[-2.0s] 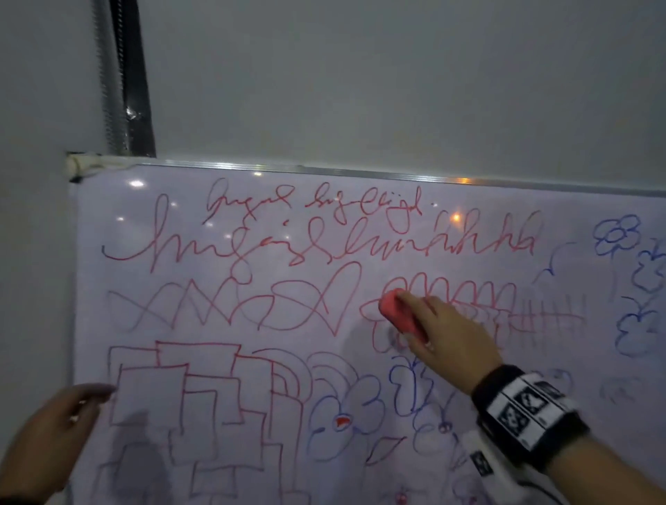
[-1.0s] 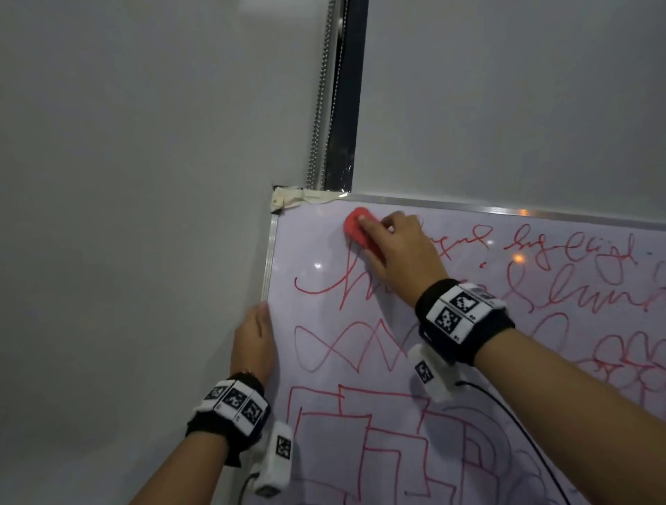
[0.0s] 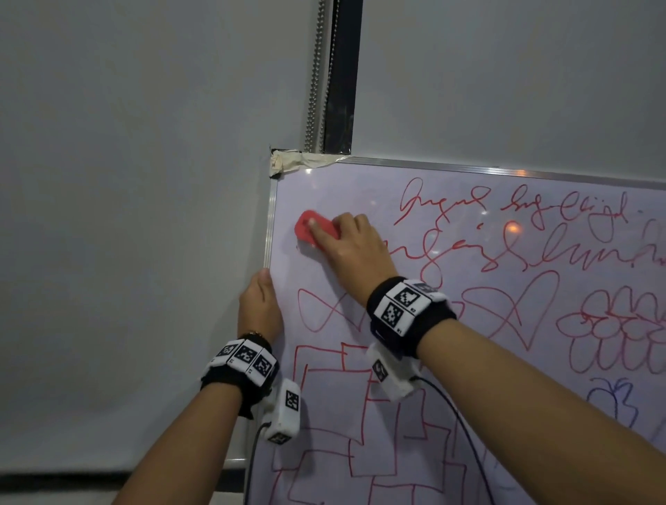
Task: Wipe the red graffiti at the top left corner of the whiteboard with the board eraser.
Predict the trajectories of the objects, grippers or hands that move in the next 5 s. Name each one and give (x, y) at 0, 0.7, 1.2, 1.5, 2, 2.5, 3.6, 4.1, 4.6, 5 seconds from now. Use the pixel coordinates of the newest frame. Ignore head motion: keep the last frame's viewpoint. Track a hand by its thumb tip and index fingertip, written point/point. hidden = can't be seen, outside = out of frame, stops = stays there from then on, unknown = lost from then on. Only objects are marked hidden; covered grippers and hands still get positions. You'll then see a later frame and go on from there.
red board eraser: (316, 229) (421, 205) (396, 210) (412, 207) (461, 218) (425, 194) (342, 292) (333, 261) (300, 319) (329, 303)
left hand: (262, 269)/(279, 282) (261, 269)/(276, 282) (260, 271)/(273, 293) (260, 272)/(271, 293) (258, 284)/(268, 304) (260, 287)/(269, 310) (258, 323)/(274, 343) (255, 334)/(263, 361) stops
right hand: (331, 251)/(320, 223) (410, 232)/(422, 195) (395, 228)/(400, 198) (409, 231)/(416, 201) (455, 235)/(468, 211) (420, 213)/(431, 181) (348, 304)/(344, 284) (335, 275)/(333, 252) (316, 331)/(303, 314) (330, 328)/(338, 299)

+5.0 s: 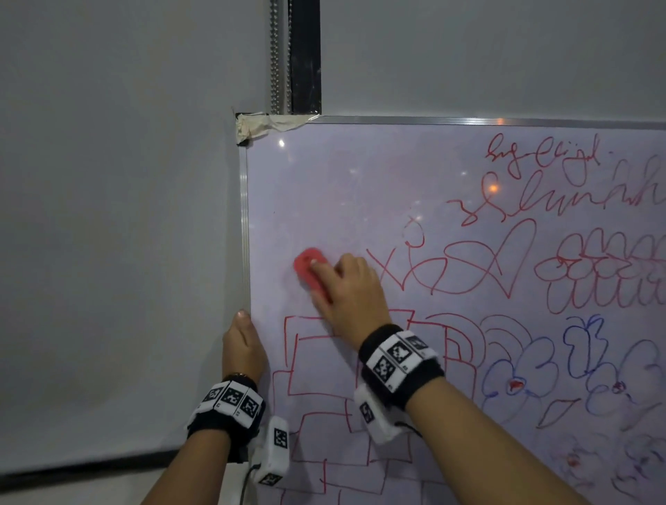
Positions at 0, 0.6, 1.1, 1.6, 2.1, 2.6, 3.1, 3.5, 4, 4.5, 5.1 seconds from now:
red board eraser: (313, 271) (356, 287) (439, 227) (499, 200) (432, 282) (461, 266) (541, 245) (497, 293) (527, 255) (502, 239) (479, 256)
right hand: (316, 296)/(322, 266) (355, 307)/(359, 278) (425, 238)/(443, 218) (485, 207)/(507, 192) (423, 299)/(440, 276) (455, 284)/(469, 260) (525, 247)/(551, 242) (480, 300)/(503, 287) (512, 260)/(530, 232) (492, 246)/(509, 217) (461, 263)/(480, 233)

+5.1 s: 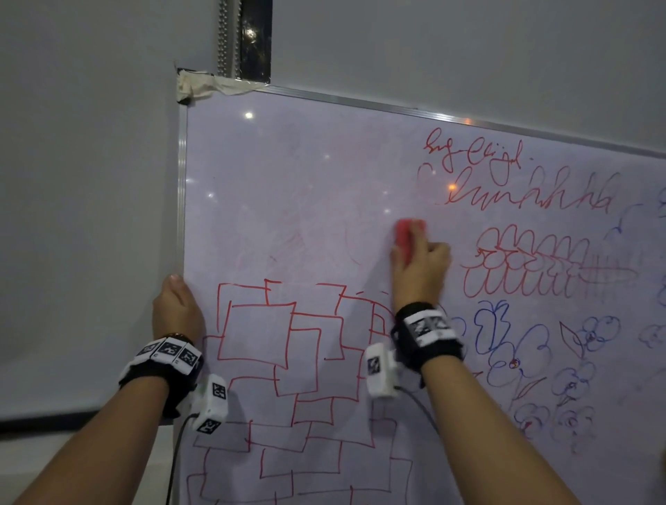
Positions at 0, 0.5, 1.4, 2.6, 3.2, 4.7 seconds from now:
red board eraser: (408, 239) (353, 252) (318, 204) (246, 269) (227, 304) (382, 323)
left hand: (170, 273)/(184, 295) (169, 274)/(184, 295) (170, 275)/(185, 295) (174, 316)/(198, 315) (172, 309)/(192, 316) (174, 318)/(193, 321)
right hand: (392, 245)/(411, 219) (339, 265)/(351, 235) (311, 226)/(309, 192) (238, 287)/(242, 264) (221, 328)/(226, 298) (361, 330)/(384, 317)

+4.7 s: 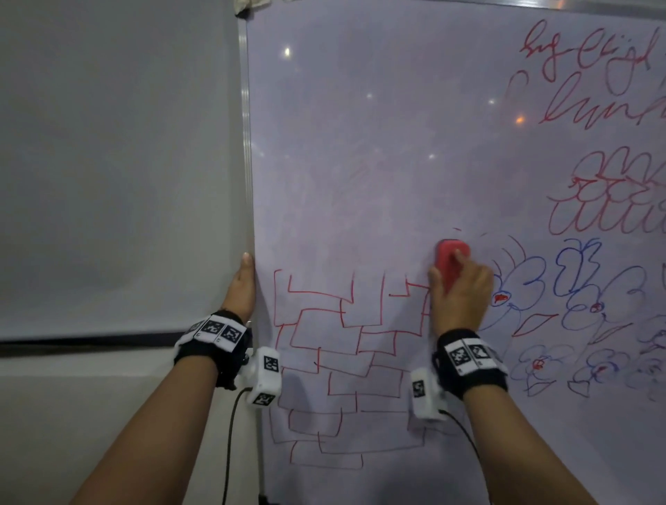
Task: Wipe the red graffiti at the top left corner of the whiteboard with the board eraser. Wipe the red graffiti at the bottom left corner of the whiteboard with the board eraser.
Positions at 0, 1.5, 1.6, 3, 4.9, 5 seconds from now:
red board eraser: (452, 261) (441, 308) (456, 278) (288, 315) hidden hidden
right hand: (428, 268)/(454, 256) (429, 322)/(441, 304) (442, 290)/(457, 273) (301, 330)/(276, 311) unknown

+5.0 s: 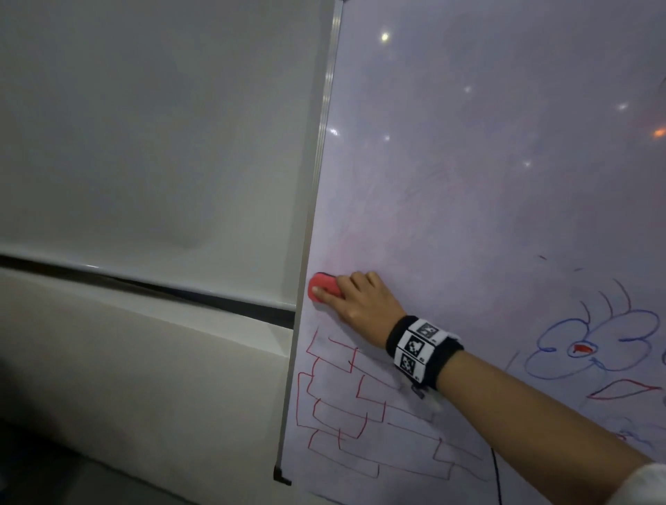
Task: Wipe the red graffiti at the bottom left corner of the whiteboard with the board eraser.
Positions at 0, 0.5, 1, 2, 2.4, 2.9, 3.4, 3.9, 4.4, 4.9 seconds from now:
red board eraser: hidden hidden hidden (322, 327) (320, 340) (331, 360) (324, 362) (341, 326) (332, 330) (304, 387)

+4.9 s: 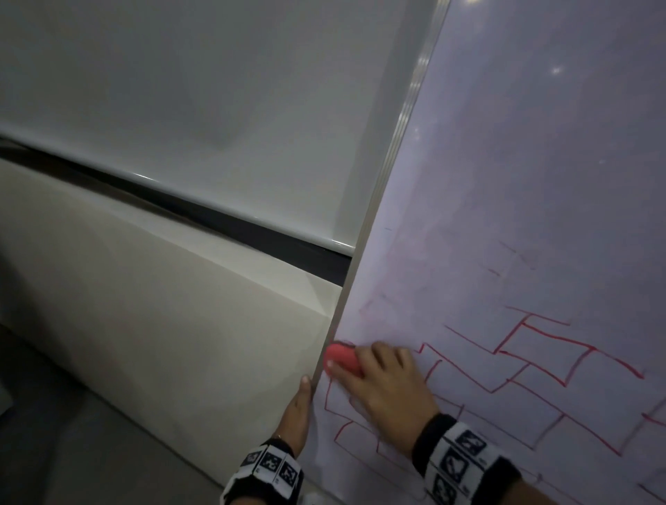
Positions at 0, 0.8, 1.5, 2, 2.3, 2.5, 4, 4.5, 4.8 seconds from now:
red board eraser: (344, 360) (364, 356) (435, 315) (425, 393) (486, 327) (540, 363) outside (653, 464) outside
left hand: (306, 370)/(325, 376) (304, 370)/(321, 375) (306, 376)/(324, 381) (308, 376)/(322, 379) (308, 374)/(321, 379) (310, 374)/(323, 378) (334, 212)/(334, 229) (331, 225)/(333, 233) (338, 222)/(359, 246)
right hand: (368, 403)/(339, 362) (392, 414)/(356, 359) (425, 328)/(417, 327) (445, 415)/(412, 386) (481, 342)/(477, 314) (542, 387)/(528, 349) outside (661, 483)/(647, 451) outside

